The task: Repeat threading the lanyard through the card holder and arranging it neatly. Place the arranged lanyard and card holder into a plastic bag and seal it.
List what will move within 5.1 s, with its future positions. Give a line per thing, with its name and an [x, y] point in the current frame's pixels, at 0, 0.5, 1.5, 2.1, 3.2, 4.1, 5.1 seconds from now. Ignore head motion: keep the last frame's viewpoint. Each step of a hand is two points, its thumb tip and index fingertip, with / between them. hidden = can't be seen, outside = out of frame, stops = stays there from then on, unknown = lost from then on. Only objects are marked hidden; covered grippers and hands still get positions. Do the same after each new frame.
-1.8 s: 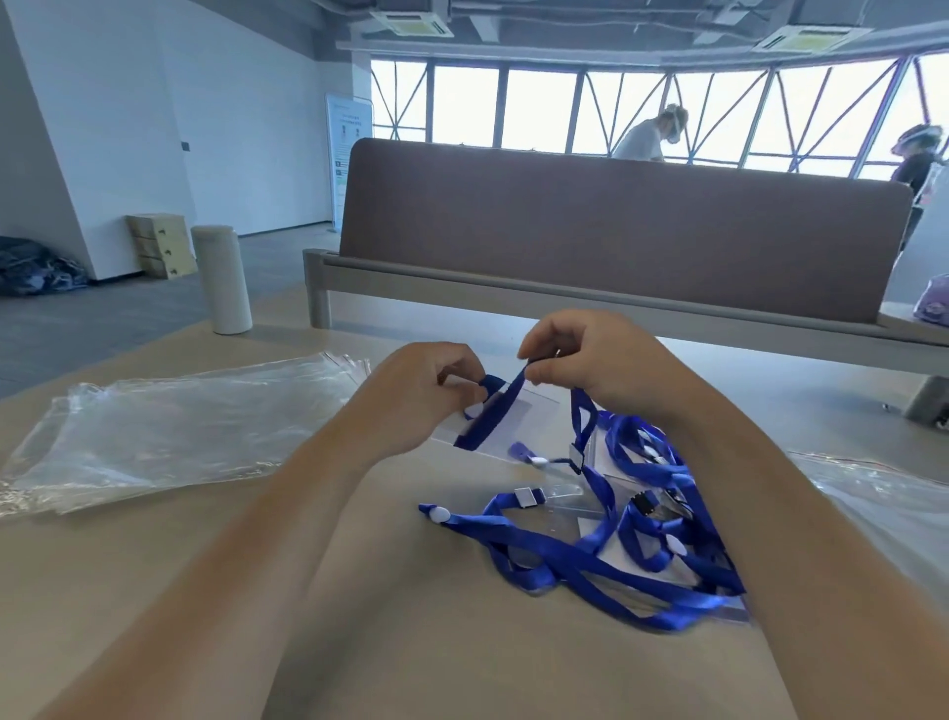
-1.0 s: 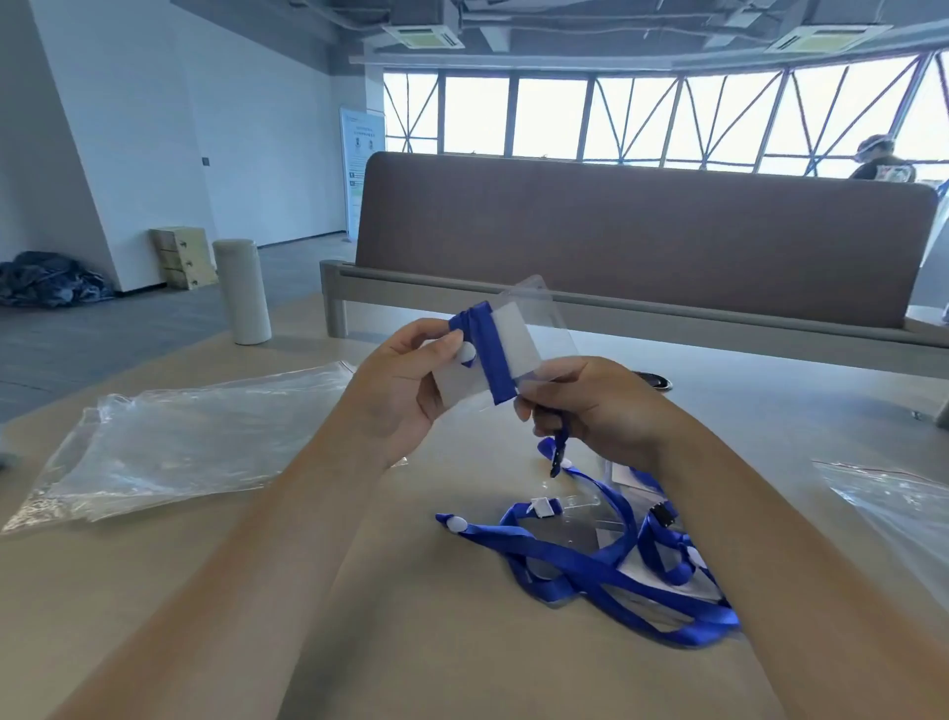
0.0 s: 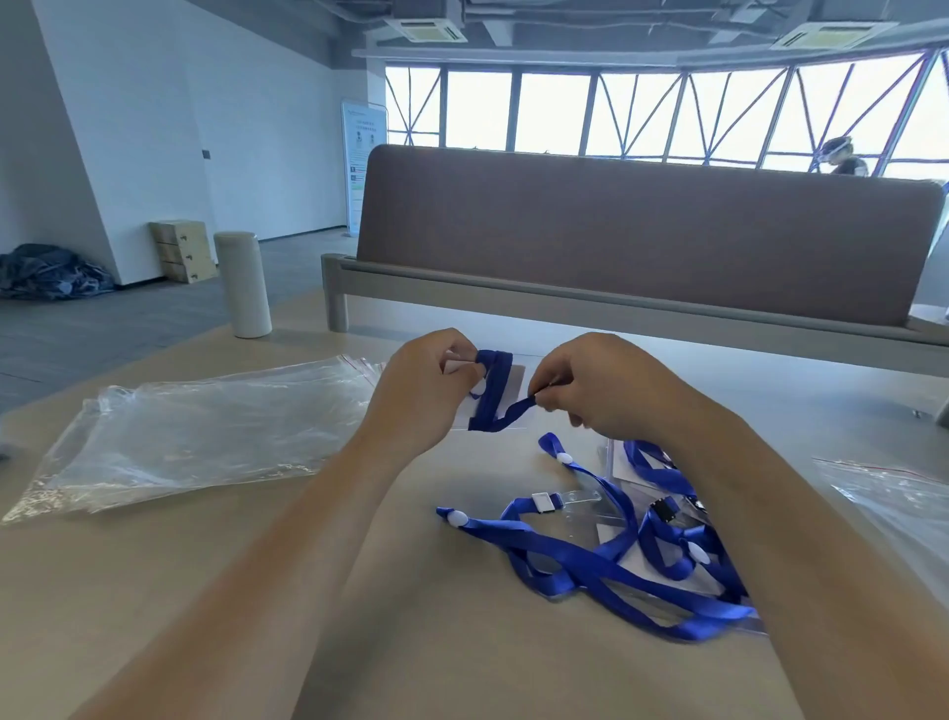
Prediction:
clear card holder wrapped with blue lanyard: [492, 390] [510, 416] [513, 419] [515, 418] [459, 409] [478, 370] [465, 403]
clear zip bag with red seal: [222, 425] [222, 425] [222, 425] [222, 425] [240, 427] [254, 416] [269, 419]
left hand: [473, 353]/[477, 359] [498, 373]/[499, 380] [503, 375]/[501, 381] [506, 382]/[485, 379] [381, 428]/[384, 422] [400, 397]/[398, 393] [406, 351]/[410, 372]
right hand: [541, 390]/[526, 390] [534, 370]/[522, 370] [527, 358]/[512, 371] [518, 386]/[507, 376] [463, 382]/[455, 376] [484, 339]/[480, 337] [461, 375]/[458, 363]

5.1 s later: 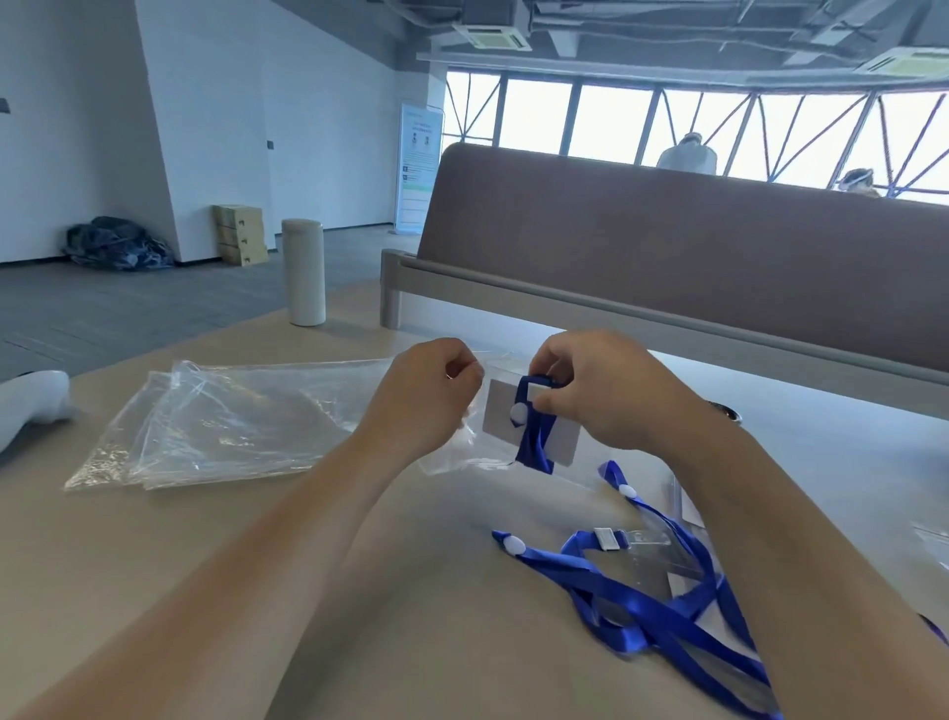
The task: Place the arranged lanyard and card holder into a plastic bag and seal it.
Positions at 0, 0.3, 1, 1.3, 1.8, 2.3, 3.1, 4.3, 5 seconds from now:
clear card holder wrapped with blue lanyard: [535, 422] [545, 419] [504, 422] [476, 431] [476, 438] [460, 449] [457, 465] [509, 434] [529, 442]
clear zip bag with red seal: [341, 419] [353, 417] [365, 423] [361, 420] [361, 419] [361, 420] [402, 428] [498, 418] [522, 432]
left hand: [476, 359]/[478, 382] [484, 367]/[487, 387] [493, 369]/[497, 388] [473, 360]/[481, 378] [473, 360]/[483, 376] [476, 356]/[478, 374] [415, 455]/[413, 463] [498, 380]/[486, 389] [494, 382]/[489, 394]
right hand: [534, 390]/[531, 378] [545, 385]/[543, 374] [504, 379]/[517, 370] [487, 401]/[487, 375] [505, 397]/[493, 380] [518, 384]/[520, 343] [562, 405]/[545, 405] [550, 396]/[554, 395] [554, 395]/[549, 396]

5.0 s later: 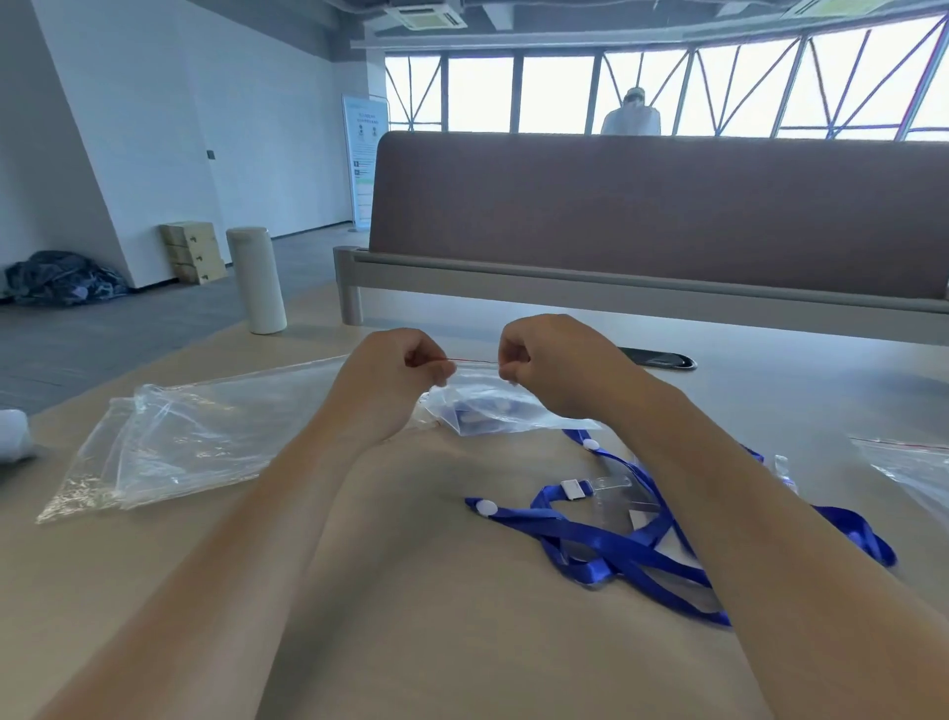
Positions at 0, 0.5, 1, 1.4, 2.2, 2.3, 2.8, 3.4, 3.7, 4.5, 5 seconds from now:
clear card holder wrapped with blue lanyard: [489, 411] [484, 411] [486, 415] [477, 413] [467, 414] [468, 416] [477, 415] [523, 416] [525, 426] [479, 437] [485, 366]
clear zip bag with red seal: [474, 401] [472, 402] [475, 408] [466, 397] [467, 403] [468, 409] [480, 408] [521, 410] [533, 416] [506, 407] [516, 295]
left hand: [449, 360]/[445, 372] [453, 364]/[456, 371] [464, 371]/[466, 378] [442, 356]/[443, 366] [443, 359]/[443, 369] [449, 364]/[444, 361] [446, 367]/[453, 381] [499, 381]/[499, 386] [500, 378]/[498, 384] [398, 343]/[408, 347] [402, 166]/[414, 170]
right hand: [506, 364]/[503, 366] [488, 362]/[485, 365] [474, 366]/[469, 368] [496, 356]/[494, 363] [518, 362]/[510, 370] [518, 368]/[506, 376] [516, 367]/[514, 372] [545, 374]/[543, 378] [575, 367]/[573, 374] [605, 341]/[597, 354] [654, 168]/[641, 181]

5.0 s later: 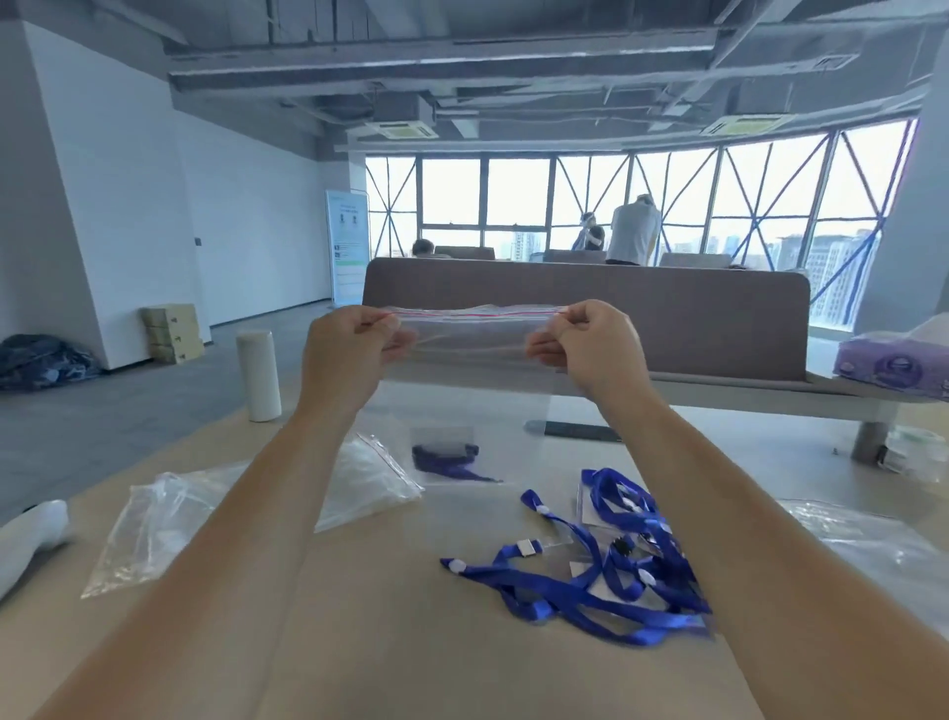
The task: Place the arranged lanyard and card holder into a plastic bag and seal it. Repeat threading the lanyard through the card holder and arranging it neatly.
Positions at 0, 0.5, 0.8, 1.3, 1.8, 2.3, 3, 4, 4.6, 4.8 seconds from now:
clear card holder wrapped with blue lanyard: [448, 456] [602, 547] [829, 645] outside outside [904, 664] [918, 647] stops
clear zip bag with red seal: [467, 408] [622, 428] [827, 499] outside outside [898, 619] [850, 569] stops
clear card holder with white card: [601, 505] [601, 505] [601, 505] [601, 505] [601, 505] [601, 505] hidden [590, 515] [531, 503] [530, 502]
left hand: [393, 317]/[401, 321] [514, 271]/[529, 279] [660, 299]/[671, 318] [928, 337]/[931, 350] [821, 427]/[824, 439] [769, 475]/[762, 466] [780, 459]/[770, 457] [538, 482]/[542, 489] [506, 473]/[509, 476] [506, 475]/[508, 477]
right hand: [558, 315]/[550, 324] [744, 263]/[734, 276] outside outside outside [935, 507]/[929, 510] [814, 471]/[810, 461] [591, 504]/[580, 502] [560, 491]/[526, 474] [530, 502]/[519, 477]

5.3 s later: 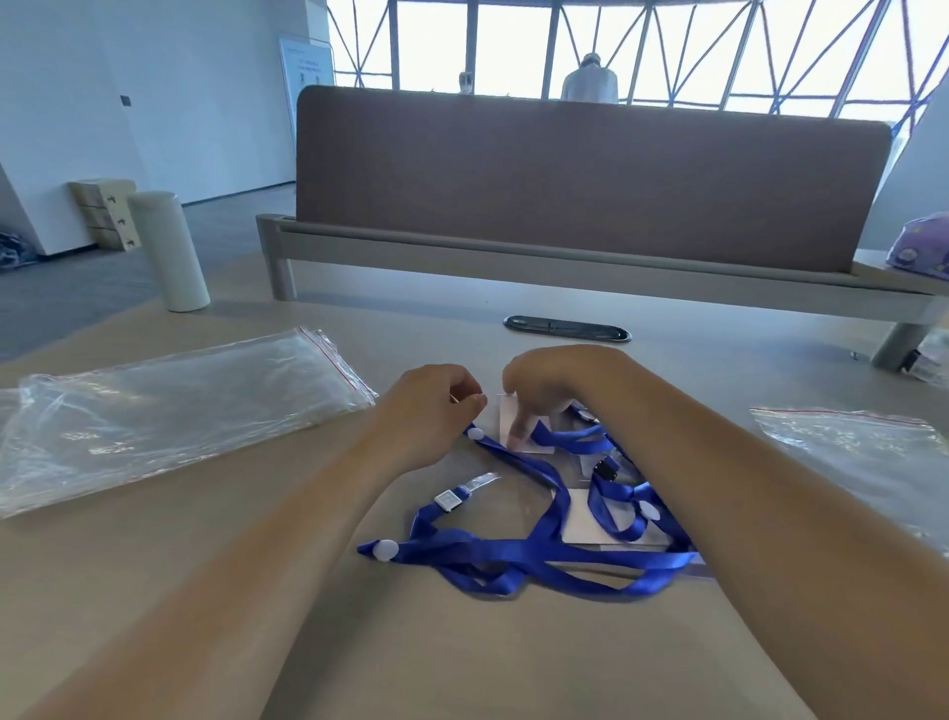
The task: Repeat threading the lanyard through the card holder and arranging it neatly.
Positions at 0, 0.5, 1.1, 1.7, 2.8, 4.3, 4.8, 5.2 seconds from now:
clear card holder with white card: [519, 423] [503, 366] [474, 352] [431, 347] [467, 383] [468, 366] [393, 304] [390, 332]
blue lanyard with white clip: [534, 502] [534, 502] [534, 502] [520, 491] [535, 457] [529, 406] [435, 380] [412, 382]
left hand: [477, 391]/[480, 392] [467, 372]/[458, 362] [437, 350]/[438, 348] [405, 336]/[407, 332] [440, 356]/[448, 358] [428, 340]/[432, 331] [363, 305]/[354, 302] [369, 310]/[368, 316]
right hand: [501, 457]/[512, 407] [506, 311]/[498, 308] [516, 329]/[514, 334] [495, 440]/[496, 441] [478, 335]/[480, 334] [487, 355]/[476, 349] [443, 367]/[421, 388] [438, 389]/[438, 400]

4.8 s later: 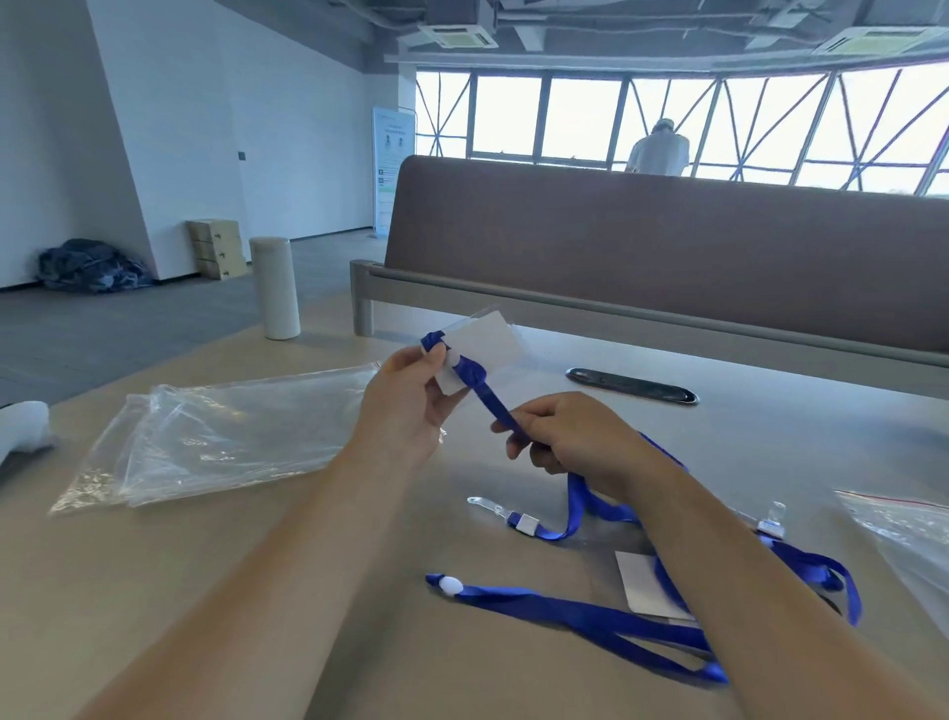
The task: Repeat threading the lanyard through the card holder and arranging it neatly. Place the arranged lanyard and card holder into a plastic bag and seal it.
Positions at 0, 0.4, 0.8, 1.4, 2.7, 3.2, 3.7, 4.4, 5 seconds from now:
clear card holder with white card: [476, 350] [471, 375] [537, 451] [525, 354] [526, 435] [526, 435] [524, 432] [525, 433] [491, 427]
blue lanyard with white clip: [512, 425] [492, 424] [528, 432] [501, 369] [517, 428] [519, 434] [516, 430] [521, 432] [475, 426]
left hand: [448, 348]/[440, 345] [453, 353]/[452, 359] [530, 409]/[526, 402] [482, 345]/[499, 333] [520, 393]/[507, 393] [524, 422]/[514, 402] [516, 410]/[508, 396] [514, 418]/[497, 399] [408, 410]/[410, 413]
right hand: [516, 413]/[494, 430] [513, 433]/[511, 444] [546, 398]/[548, 407] [526, 403]/[521, 410] [535, 396]/[532, 403] [525, 397]/[534, 368] [528, 405]/[518, 390] [531, 406]/[514, 390] [492, 398]/[482, 388]

